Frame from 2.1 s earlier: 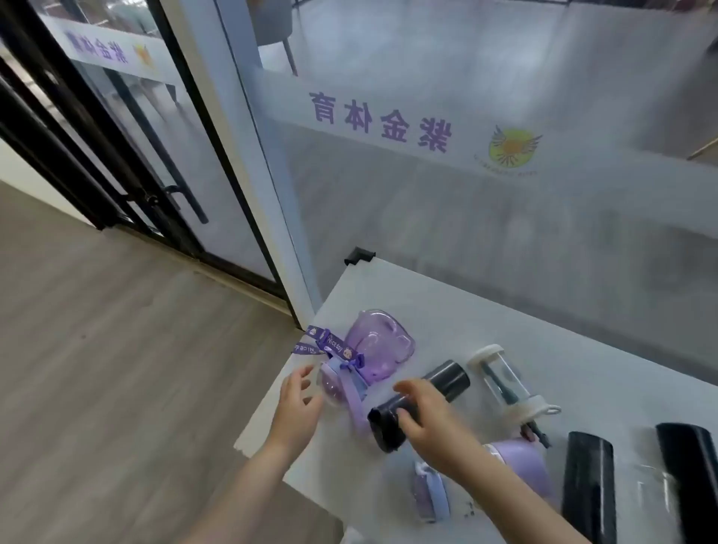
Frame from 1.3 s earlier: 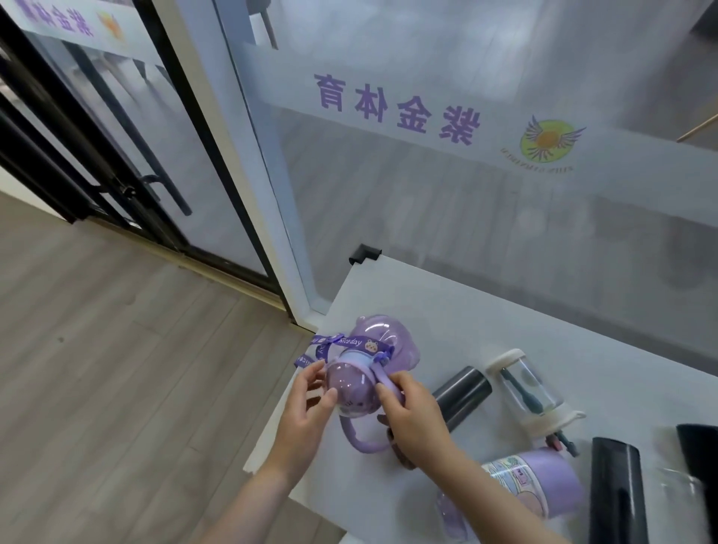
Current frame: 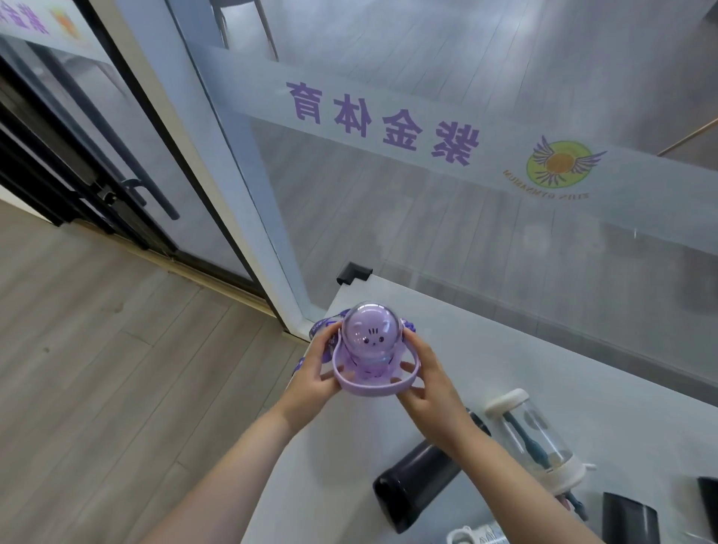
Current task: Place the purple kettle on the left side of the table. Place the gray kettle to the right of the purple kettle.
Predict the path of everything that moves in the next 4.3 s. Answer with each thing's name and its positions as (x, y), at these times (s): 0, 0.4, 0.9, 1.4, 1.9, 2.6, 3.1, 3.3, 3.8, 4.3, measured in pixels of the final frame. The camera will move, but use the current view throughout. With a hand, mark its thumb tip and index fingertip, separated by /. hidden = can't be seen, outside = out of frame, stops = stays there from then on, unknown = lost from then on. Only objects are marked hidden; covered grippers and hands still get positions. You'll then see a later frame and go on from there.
purple bear-shaped kettle with handle: (372, 350) (383, 295) (379, 283) stops
gray bottle with black lid: (426, 473) (426, 473) (426, 473) (426, 473) (426, 473) (426, 473) (431, 472) (422, 475) (460, 416) (453, 337)
left hand: (361, 372)/(348, 325) (364, 308)/(360, 273) (358, 291)/(364, 258) (362, 258)/(366, 253) (358, 264)/(364, 256) (390, 471)/(389, 453) (417, 523)/(399, 461) (419, 507)/(396, 457) (365, 455)/(354, 399) (374, 454)/(353, 404)
right hand: (388, 378)/(399, 330) (395, 323)/(410, 283) (385, 311)/(409, 273) (398, 271)/(402, 276) (407, 281)/(420, 272) (463, 487)/(444, 446) (445, 515)/(435, 443) (426, 501)/(434, 439) (440, 441)/(454, 413) (433, 362)/(454, 338)

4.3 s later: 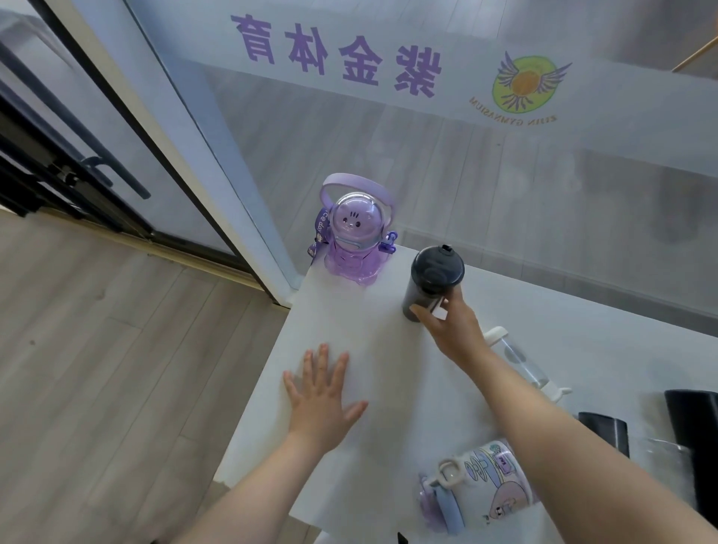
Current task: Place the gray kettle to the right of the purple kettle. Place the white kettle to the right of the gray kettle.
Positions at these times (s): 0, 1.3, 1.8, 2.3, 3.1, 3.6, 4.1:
gray bottle with black lid: (432, 282) (426, 243) stops
white and clear straw bottle: (525, 368) (525, 368) (513, 360) (514, 387) (529, 361) (531, 363) (518, 343)
right hand: (414, 308)/(434, 283) (497, 395)/(526, 357) (495, 376)/(534, 342) (495, 361)/(519, 383) (529, 372)/(526, 375) (558, 334)/(574, 320) (506, 360)/(543, 328)

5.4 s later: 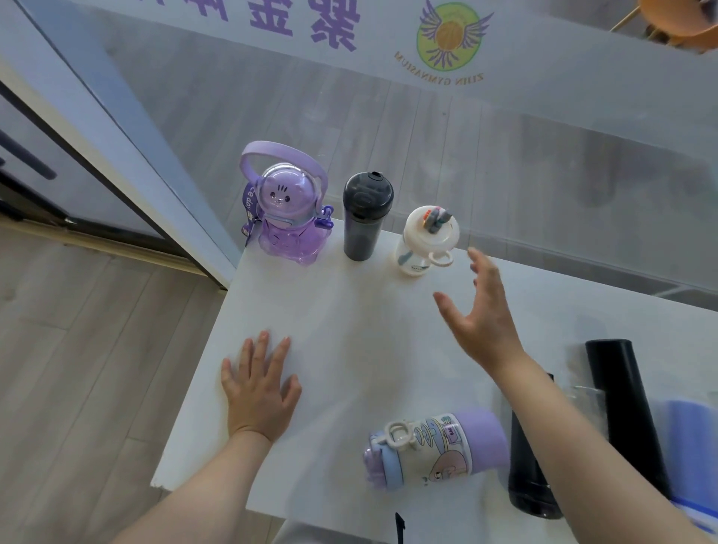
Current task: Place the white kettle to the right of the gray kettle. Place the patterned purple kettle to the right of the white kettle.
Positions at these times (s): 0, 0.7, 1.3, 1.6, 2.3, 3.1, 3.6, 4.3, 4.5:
patterned purple bottle: (434, 449) (422, 453) (436, 459) (491, 467) (542, 453) (491, 293) (489, 242) stops
left hand: (291, 379)/(284, 344) (353, 444)/(348, 392) (417, 493)/(410, 416) (515, 517)/(491, 437) (595, 518)/(545, 422) (407, 382)/(394, 345) (394, 386)/(393, 351) (392, 383)/(392, 350) (403, 390)/(398, 355)
right hand: (438, 292)/(469, 254) (427, 496)/(425, 424) (442, 495)/(452, 420) (475, 498)/(499, 426) (499, 468)/(507, 412) (476, 322)/(497, 274) (475, 269)/(498, 230) (509, 305)/(523, 269) (548, 371)/(528, 358)

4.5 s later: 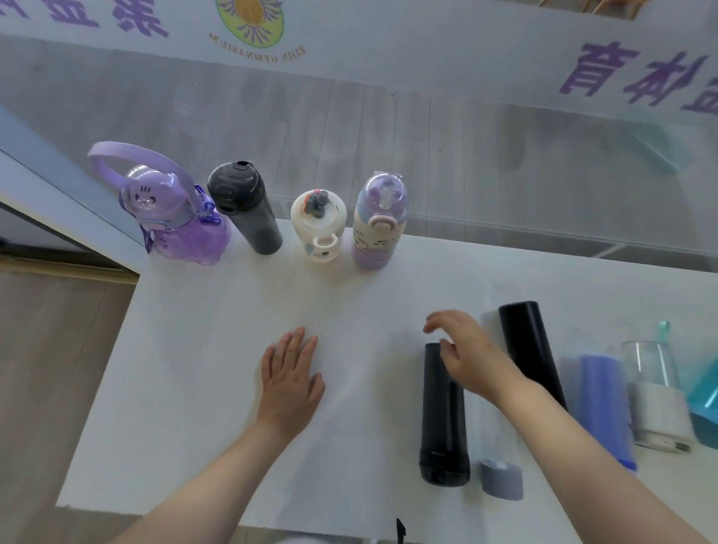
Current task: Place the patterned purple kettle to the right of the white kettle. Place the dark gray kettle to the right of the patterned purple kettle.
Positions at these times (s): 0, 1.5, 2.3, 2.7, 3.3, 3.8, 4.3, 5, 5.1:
dark gray bottle with strap: (444, 415) (453, 379) (462, 361) (457, 360) (465, 354) (454, 288) (442, 254) (463, 253) (463, 253)
left hand: (314, 378)/(312, 344) (354, 409)/(350, 375) (404, 423)/(396, 384) stops
right hand: (446, 342)/(426, 331) (445, 406)/(451, 349) (510, 368)/(492, 334) (448, 380)/(464, 327) (455, 372)/(459, 338) (452, 284)/(447, 261) (441, 249)/(434, 230) (490, 293)/(490, 257) (478, 293)/(500, 233)

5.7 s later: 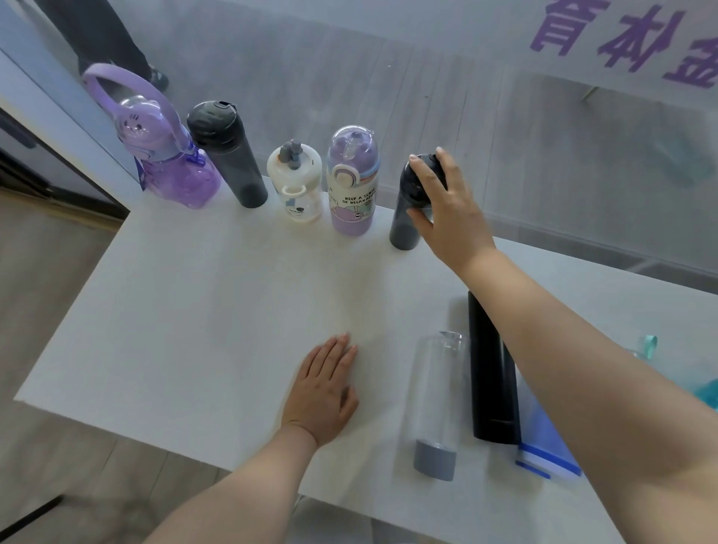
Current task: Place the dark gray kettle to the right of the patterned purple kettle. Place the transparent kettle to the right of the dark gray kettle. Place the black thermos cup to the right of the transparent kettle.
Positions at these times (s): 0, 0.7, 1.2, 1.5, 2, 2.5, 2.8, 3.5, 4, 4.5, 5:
transparent bottle with gray cap: (440, 406) (440, 406) (430, 390) (471, 344) (479, 242) (477, 206) stops
black thermos with gold print: (492, 368) (492, 368) (492, 368) (492, 368) (492, 368) (492, 368) (492, 368) (509, 366) (516, 377) (539, 386) (534, 406)
left hand: (349, 389)/(352, 348) (348, 388)/(351, 349) (347, 388)/(351, 350) (348, 388)/(351, 350) (349, 388)/(352, 349) (349, 388)/(352, 349) (349, 389)/(351, 350) (350, 384)/(350, 351) (455, 414)/(452, 372) (477, 410)/(476, 376) (509, 423)/(478, 363)
right hand: (417, 209)/(416, 163) (485, 420)/(433, 392) (453, 406)/(429, 368) (454, 361)/(475, 326) (455, 264)/(486, 241) (456, 229)/(480, 211) (463, 231)/(487, 210) (511, 349)/(482, 330) (520, 399)/(473, 369) (504, 403)/(499, 367) (520, 401)/(490, 354)

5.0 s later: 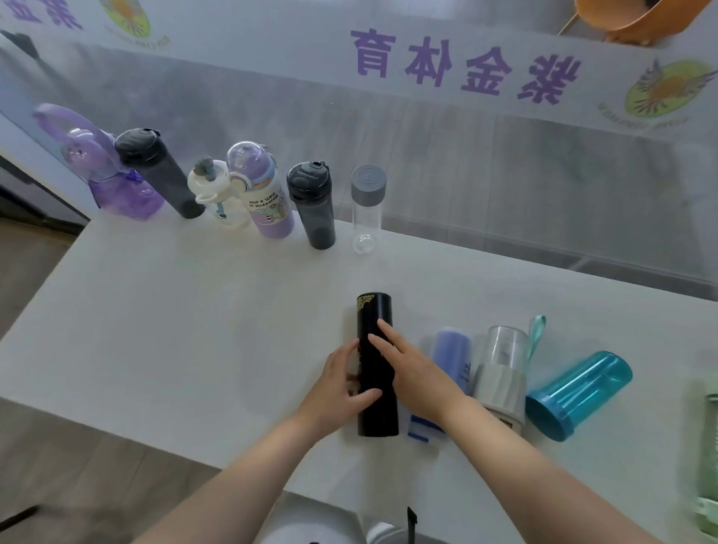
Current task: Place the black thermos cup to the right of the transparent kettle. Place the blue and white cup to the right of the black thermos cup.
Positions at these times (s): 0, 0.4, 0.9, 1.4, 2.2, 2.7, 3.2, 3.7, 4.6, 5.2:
black thermos with gold print: (377, 365) (372, 361) (378, 358) (398, 311) (424, 233) (428, 213) stops
blue and white cup: (443, 384) (443, 384) (443, 384) (443, 384) (443, 384) (443, 384) (443, 384) (441, 391) (439, 330) (470, 293)
left hand: (380, 390)/(362, 340) (381, 389)/(359, 335) (363, 337)/(373, 341) (359, 346)/(373, 326) (344, 353)/(348, 327) (343, 353)/(348, 323) stops
right hand: (401, 373)/(372, 331) (399, 377)/(370, 334) (383, 382)/(384, 325) (377, 333)/(403, 294) (410, 257)/(432, 226) (415, 238)/(434, 201) (433, 255)/(468, 217) (460, 390)/(432, 375) (432, 356)/(459, 318) (440, 316)/(459, 296)

